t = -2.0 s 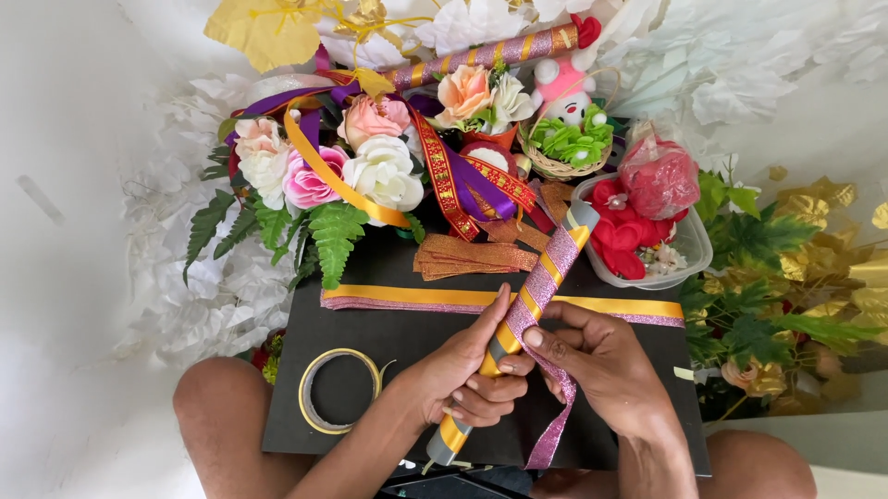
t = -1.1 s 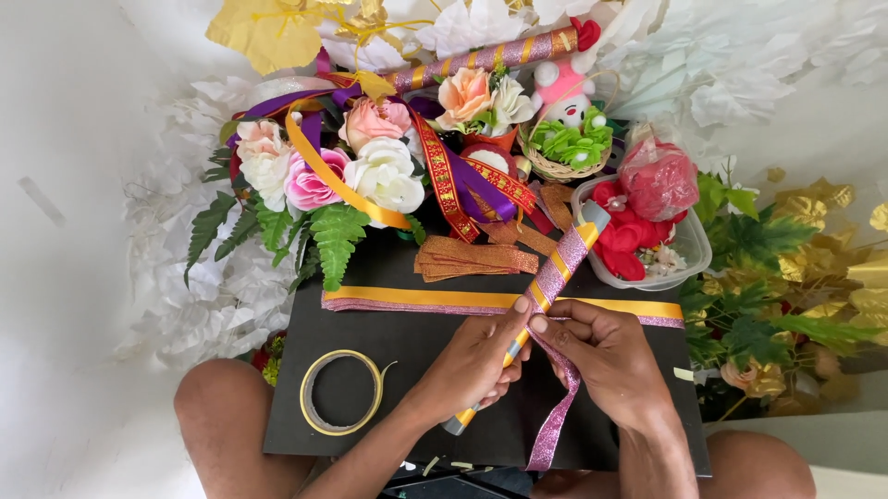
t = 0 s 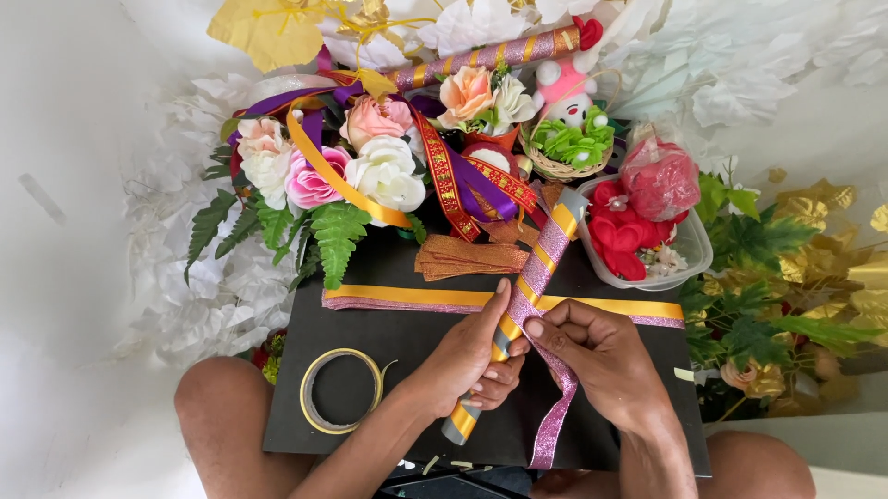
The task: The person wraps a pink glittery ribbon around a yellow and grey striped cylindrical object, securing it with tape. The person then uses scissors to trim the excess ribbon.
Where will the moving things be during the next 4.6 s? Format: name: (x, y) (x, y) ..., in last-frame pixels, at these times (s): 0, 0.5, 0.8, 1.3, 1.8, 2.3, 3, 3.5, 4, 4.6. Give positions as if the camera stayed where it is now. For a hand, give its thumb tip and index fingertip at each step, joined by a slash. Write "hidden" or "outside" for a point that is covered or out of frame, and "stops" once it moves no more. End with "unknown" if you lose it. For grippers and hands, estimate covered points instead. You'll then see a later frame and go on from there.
yellow and grey striped tube: (516, 315) (517, 320) (518, 326) (532, 311) (525, 309) (516, 302) (518, 310) (522, 314) (529, 314) (538, 299)
left hand: (507, 277)/(512, 351) (506, 280)/(510, 363) (509, 283)/(508, 367) (521, 290)/(523, 362) (524, 291)/(511, 357) (510, 280)/(503, 348) (499, 274)/(506, 357) (506, 280)/(504, 363) (517, 286)/(527, 369) (529, 295)/(513, 363)
right hand: (533, 330)/(527, 341) (530, 334)/(530, 343) (529, 338)/(513, 327) (533, 323)/(524, 326) (530, 326)/(521, 330) (532, 326)/(532, 346) (529, 329)/(530, 343) (530, 330)/(531, 310) (534, 333)/(523, 325) (535, 322)/(525, 311)

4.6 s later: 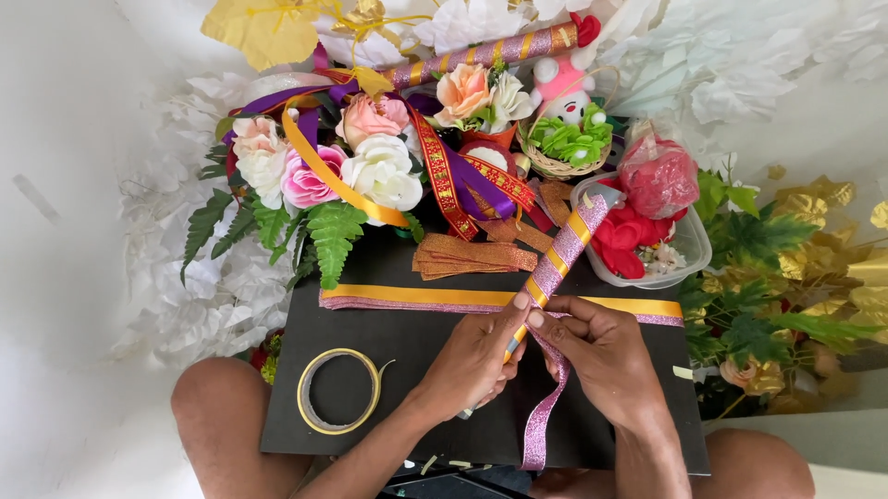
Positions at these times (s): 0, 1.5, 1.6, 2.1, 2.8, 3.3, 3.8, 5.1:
left hand: (526, 293)/(510, 362) (501, 281)/(502, 364) (503, 282)/(501, 365) (517, 285)/(524, 370) (519, 288)/(511, 356) (510, 280)/(503, 351) (505, 278)/(507, 356) (522, 293)/(519, 365)
right hand: (532, 321)/(522, 309) (528, 331)/(528, 319) (528, 331)/(521, 308) (532, 331)/(521, 319) (532, 326)/(523, 325) (529, 324)/(527, 343) (529, 328)/(523, 338) (530, 319)/(521, 330)

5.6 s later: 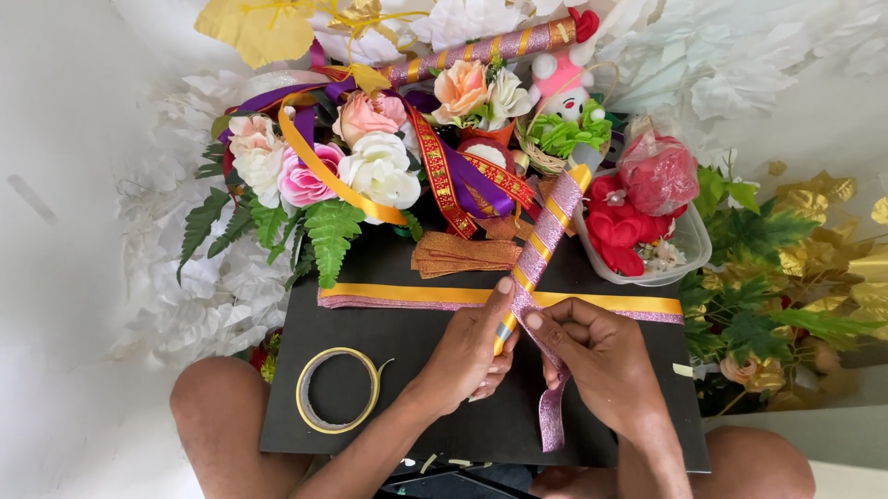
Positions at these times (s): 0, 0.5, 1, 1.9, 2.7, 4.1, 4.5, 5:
yellow and grey striped tube: (529, 272) (524, 270) (526, 273) (532, 287) (546, 279) (530, 272) (533, 276) (538, 284)
right hand: (532, 322)/(528, 336) (529, 321)/(531, 342) (530, 321)/(530, 339) (529, 332)/(515, 319) (530, 319)/(520, 316) (527, 324)/(528, 345) (526, 327)/(523, 342) (526, 332)/(515, 314)

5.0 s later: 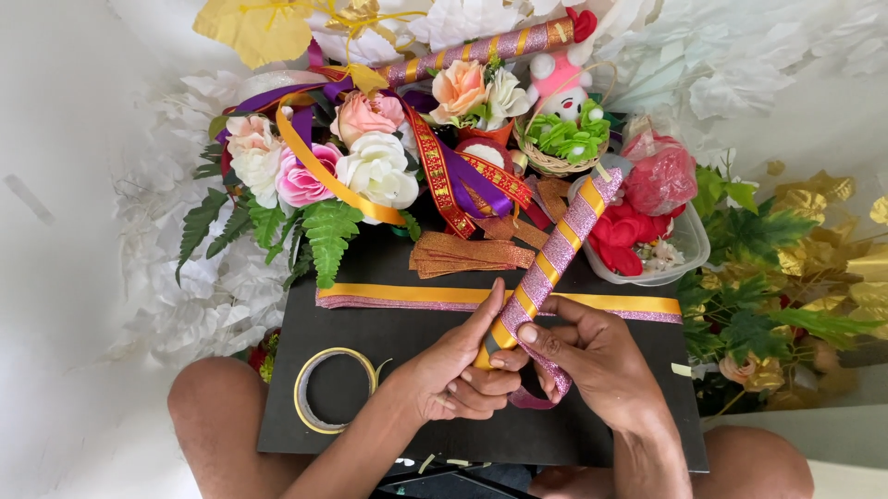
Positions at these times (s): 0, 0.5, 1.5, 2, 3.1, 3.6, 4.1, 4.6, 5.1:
yellow and grey striped tube: (537, 284) (551, 277) (531, 262) (531, 257) (536, 267) (543, 273) (557, 261) (553, 258) (533, 241)
left hand: (499, 284)/(494, 363) (514, 284)/(528, 361) (505, 278)/(496, 346) (501, 270)/(495, 344) (498, 276)/(493, 354) (503, 283)/(491, 361) (509, 279)/(530, 354) (518, 293)/(505, 351) (500, 278)/(496, 343)
right hand: (525, 332)/(514, 313) (533, 325)/(520, 320) (523, 325)/(529, 345) (526, 322)/(528, 345) (523, 328)/(520, 333) (524, 333)/(507, 323) (533, 324)/(523, 320) (526, 319)/(515, 306) (523, 327)/(524, 343)

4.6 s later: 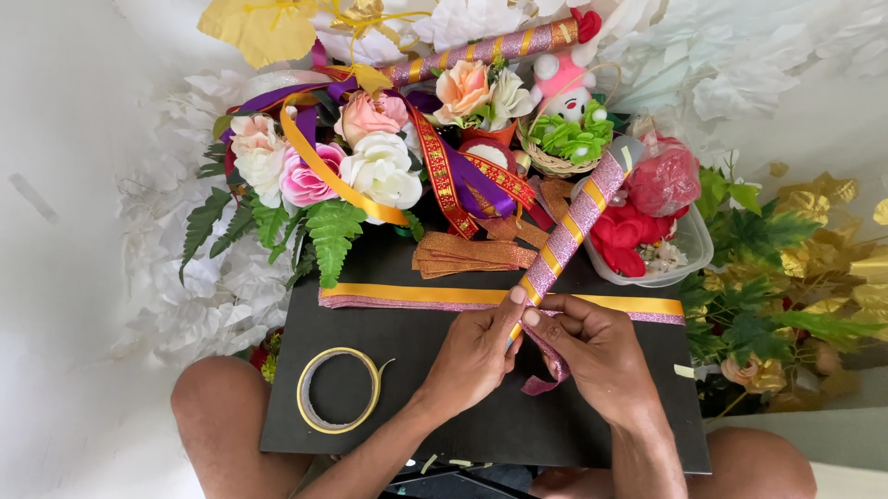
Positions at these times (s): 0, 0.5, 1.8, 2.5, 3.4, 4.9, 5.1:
yellow and grey striped tube: (555, 258) (536, 241) (546, 251) (549, 257) (558, 246) (546, 247) (549, 252)
left hand: (521, 293)/(507, 351) (503, 277)/(498, 342) (492, 271)/(495, 350) (509, 277)/(507, 361) (519, 290)/(511, 352) (499, 273)/(497, 349) (502, 278)/(497, 355)
right hand: (528, 319)/(517, 306) (525, 326)/(526, 342) (524, 326)/(522, 317) (527, 331)/(514, 321) (526, 320)/(521, 318) (527, 329)/(522, 330) (529, 331)/(530, 325)

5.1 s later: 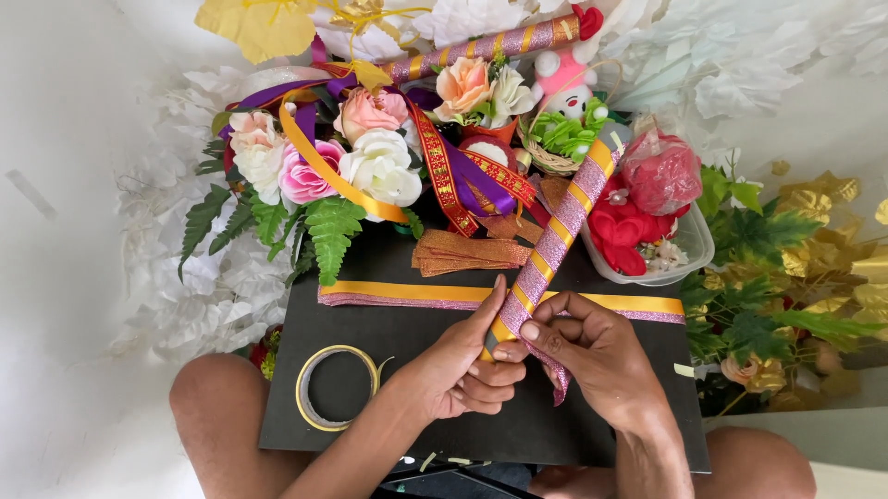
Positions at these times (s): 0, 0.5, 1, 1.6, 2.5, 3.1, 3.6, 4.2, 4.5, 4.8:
yellow and grey striped tube: (549, 251) (560, 258) (569, 249) (553, 239) (544, 230) (568, 242) (532, 265) (487, 232) (460, 216) (457, 221)
pink glittery ribbon: (555, 369) (567, 377) (561, 365) (549, 362) (545, 361) (562, 370) (551, 380) (526, 322) (522, 302) (550, 299)
left hand: (502, 277)/(497, 354) (511, 285)/(500, 361) (518, 287)/(520, 353) (512, 286)/(500, 350) (486, 266)/(498, 338) (512, 279)/(521, 360) (524, 334)/(514, 338) (510, 300)/(511, 301) (504, 293)/(495, 299) (514, 300)/(507, 292)
right hand: (529, 331)/(530, 325) (529, 336)/(514, 324) (530, 323)/(518, 317) (522, 327)/(518, 326) (522, 324)/(525, 321) (528, 339)/(512, 321) (513, 355)/(497, 336) (562, 307)/(541, 297) (537, 327)/(505, 350) (524, 306)/(510, 293)

